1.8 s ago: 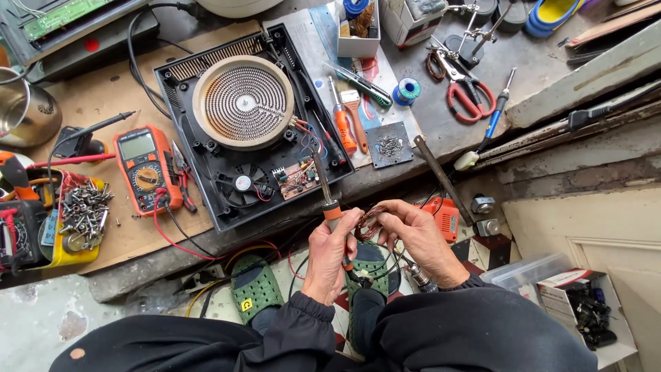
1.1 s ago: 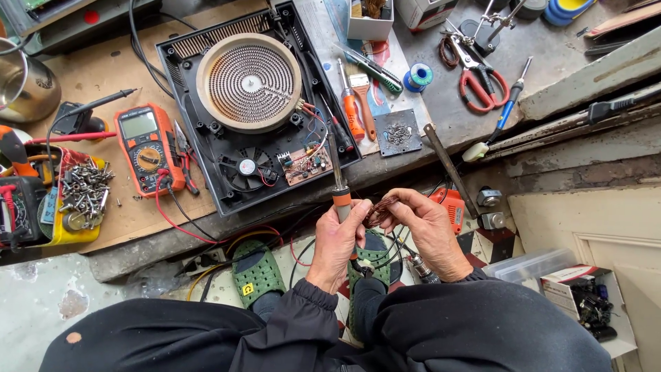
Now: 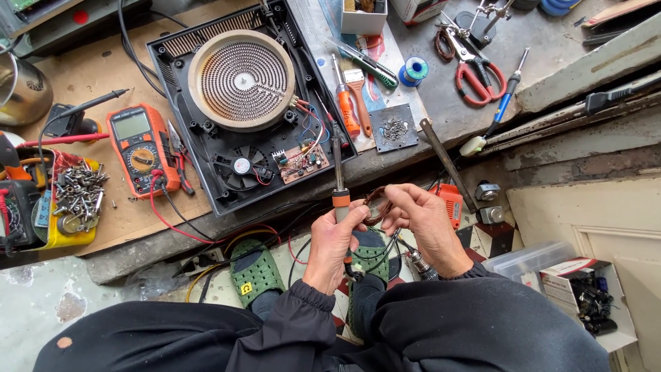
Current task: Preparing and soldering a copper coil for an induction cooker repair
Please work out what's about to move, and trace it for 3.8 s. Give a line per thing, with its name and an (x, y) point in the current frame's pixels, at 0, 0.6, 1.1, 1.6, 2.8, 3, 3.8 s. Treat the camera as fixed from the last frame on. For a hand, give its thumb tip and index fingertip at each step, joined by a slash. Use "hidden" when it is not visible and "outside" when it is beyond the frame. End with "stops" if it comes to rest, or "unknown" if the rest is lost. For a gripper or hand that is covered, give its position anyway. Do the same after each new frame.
soldering iron with grey and orange handle: (341, 200) (339, 201) (340, 205) (340, 196) (320, 204) stops
coil of copper wire: (378, 205) (381, 202) (363, 200) (368, 194) stops
left hand: (367, 209)/(364, 203) (368, 210)/(367, 206) (361, 211)/(366, 209) (363, 209)/(364, 200) (360, 201)/(354, 207) (359, 200)/(353, 207) (358, 196)/(354, 206)
right hand: (390, 190)/(382, 188) (373, 205)/(372, 203) (378, 205)/(374, 204) (383, 204)/(377, 200) (376, 212)/(373, 217) (378, 211)/(374, 215) (380, 210)/(375, 209)

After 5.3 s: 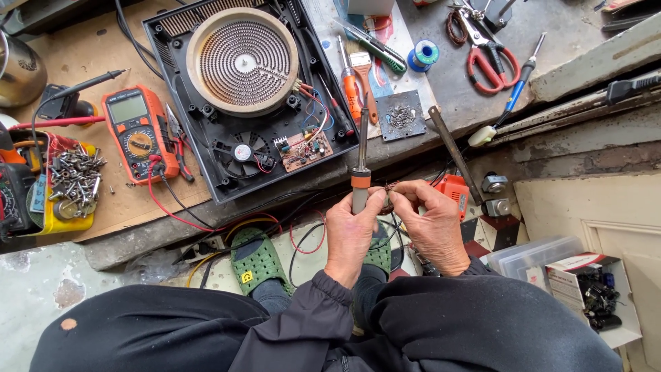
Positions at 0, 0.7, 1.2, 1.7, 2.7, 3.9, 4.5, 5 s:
soldering iron with grey and orange handle: (360, 181) (368, 187) (356, 180) (362, 181) (349, 183) (354, 184) (363, 194) (366, 195)
coil of copper wire: (384, 198) (385, 185) (386, 184) (390, 183) (376, 180) (368, 188) (379, 190) hidden
left hand: (384, 194)/(384, 195) (379, 202)/(376, 198) (382, 195)/(379, 191) (385, 194)/(383, 189) (371, 192)/(367, 184) (363, 196)/(358, 199) (368, 205)/(365, 202) (368, 206)/(366, 198)
right hand: (390, 194)/(389, 192) (388, 195)/(385, 190) (393, 188)/(388, 184) (399, 186)/(395, 179) (399, 181)/(390, 177) (380, 194)/(380, 199) (421, 169)/(419, 159) (433, 167)/(423, 140)

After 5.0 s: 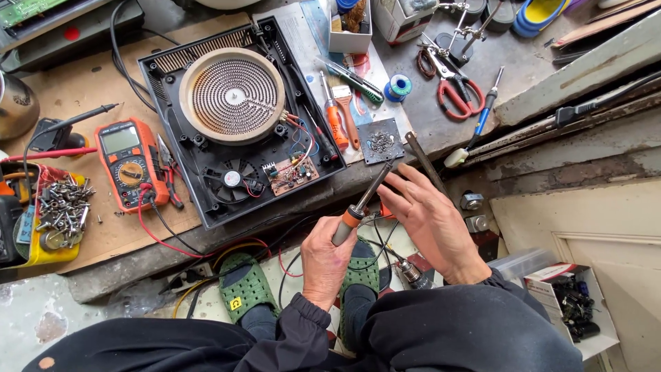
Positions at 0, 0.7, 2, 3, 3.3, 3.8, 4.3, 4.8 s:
soldering iron with grey and orange handle: (351, 218) (350, 218) (338, 220) (319, 209) stops
left hand: (354, 229)/(351, 222) (354, 228)/(351, 224) (354, 226)/(352, 232) (345, 217)/(342, 214) (344, 218)/(340, 214) (346, 219)/(343, 215) (343, 216)/(342, 214) (341, 215)/(341, 213)
right hand: (411, 190)/(401, 165) (429, 180)/(414, 163) (457, 142)/(445, 138) (362, 221)/(361, 213) (378, 211)/(376, 191) (376, 208)/(373, 200) (378, 212)/(376, 213) (381, 219)/(379, 220)

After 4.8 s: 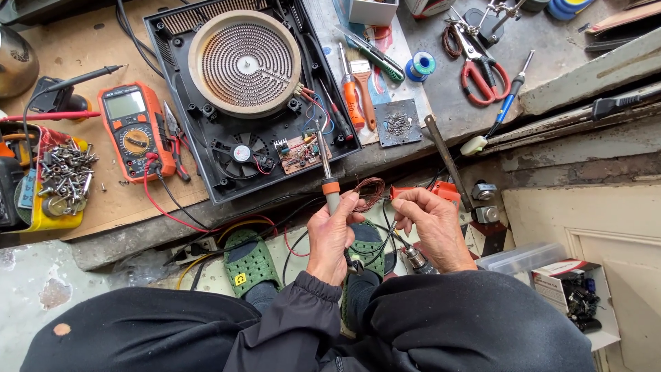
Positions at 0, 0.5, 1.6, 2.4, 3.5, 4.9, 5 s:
soldering iron with grey and orange handle: (330, 187) (332, 188) (335, 187) (339, 186) (343, 192) (355, 197) (355, 196)
coil of copper wire: (369, 193) (368, 195) (374, 198) (382, 197) (387, 200) (387, 239) (387, 235)
left hand: (356, 196)/(355, 194) (358, 200)/(356, 194) (360, 199)/(360, 195) (363, 199)/(367, 196) (370, 204)/(372, 202) (381, 215)/(382, 214) (382, 213)/(382, 213)
right hand: (396, 202)/(394, 203) (389, 198)/(386, 197) (403, 199)/(401, 201) (393, 202)/(388, 190) (390, 204)/(388, 194) (392, 185)/(389, 188) (394, 183)/(390, 185)

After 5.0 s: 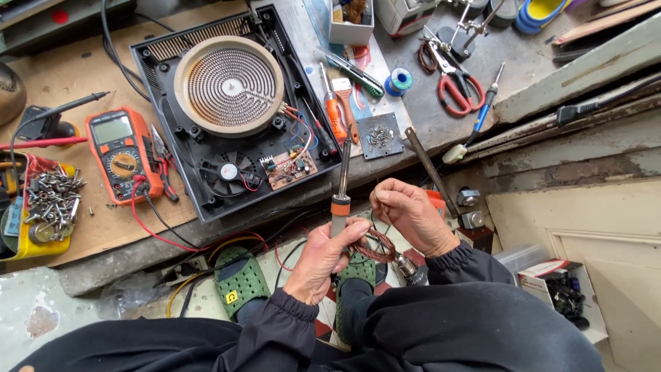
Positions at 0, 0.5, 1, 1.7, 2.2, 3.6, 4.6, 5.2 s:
soldering iron with grey and orange handle: (341, 208) (330, 205) (327, 202) (330, 199) (327, 198) (329, 202) (295, 158) (347, 81)
coil of copper wire: (374, 244) (373, 231) (367, 226) (370, 221) (368, 221) (367, 232) (338, 182) (371, 120)
red-handled scissors: (451, 75) (451, 75) (451, 75) (451, 75) (451, 75) (451, 75) (443, 81) (432, 155)
left hand: (367, 223)/(368, 223) (355, 214)/(360, 216) (351, 210)/(358, 210) (356, 209)/(360, 206) (352, 213)/(356, 204) (358, 217)/(359, 221) (326, 164)/(327, 167) (370, 102)/(366, 108)
right hand: (378, 194)/(375, 196) (379, 190)/(369, 194) (385, 223)/(376, 219) (383, 218)/(377, 216) (383, 217)/(376, 213) (363, 205)/(365, 204) (450, 101)/(457, 107) (425, 169)/(446, 184)

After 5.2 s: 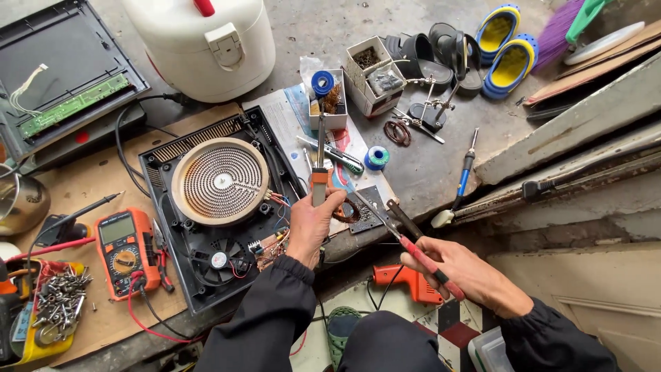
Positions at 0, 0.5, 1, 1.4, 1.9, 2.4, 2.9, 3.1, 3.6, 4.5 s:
soldering iron with grey and orange handle: (320, 178) (323, 170) (325, 164) (321, 166) (291, 194) (287, 250) (285, 265) (286, 268) (301, 266) (301, 271)
coil of copper wire: (346, 210) (343, 203) (341, 199) (338, 201) (327, 219) (339, 263) (332, 273) (332, 275) (341, 286) (350, 285)
red-handled scissors: (405, 243) (392, 220) (384, 212) (376, 208) (425, 190) (413, 180) stops
left hand: (344, 194)/(341, 199) (343, 186)/(339, 186) (345, 184)/(341, 188) (336, 187)/(331, 193) (320, 204)/(318, 211) (314, 259)/(324, 245) (314, 276)/(319, 263) (314, 278)/(320, 264) (329, 282)/(333, 272) (330, 282)/(336, 274)
right hand: (401, 256)/(424, 269) (387, 235)/(402, 254) (378, 229)/(396, 245) (369, 221)/(390, 241) (417, 196)/(432, 218) (356, 272)/(356, 242) (338, 284)/(340, 270) (338, 280)/(336, 276) (349, 280)/(351, 281) (353, 289)/(360, 265)

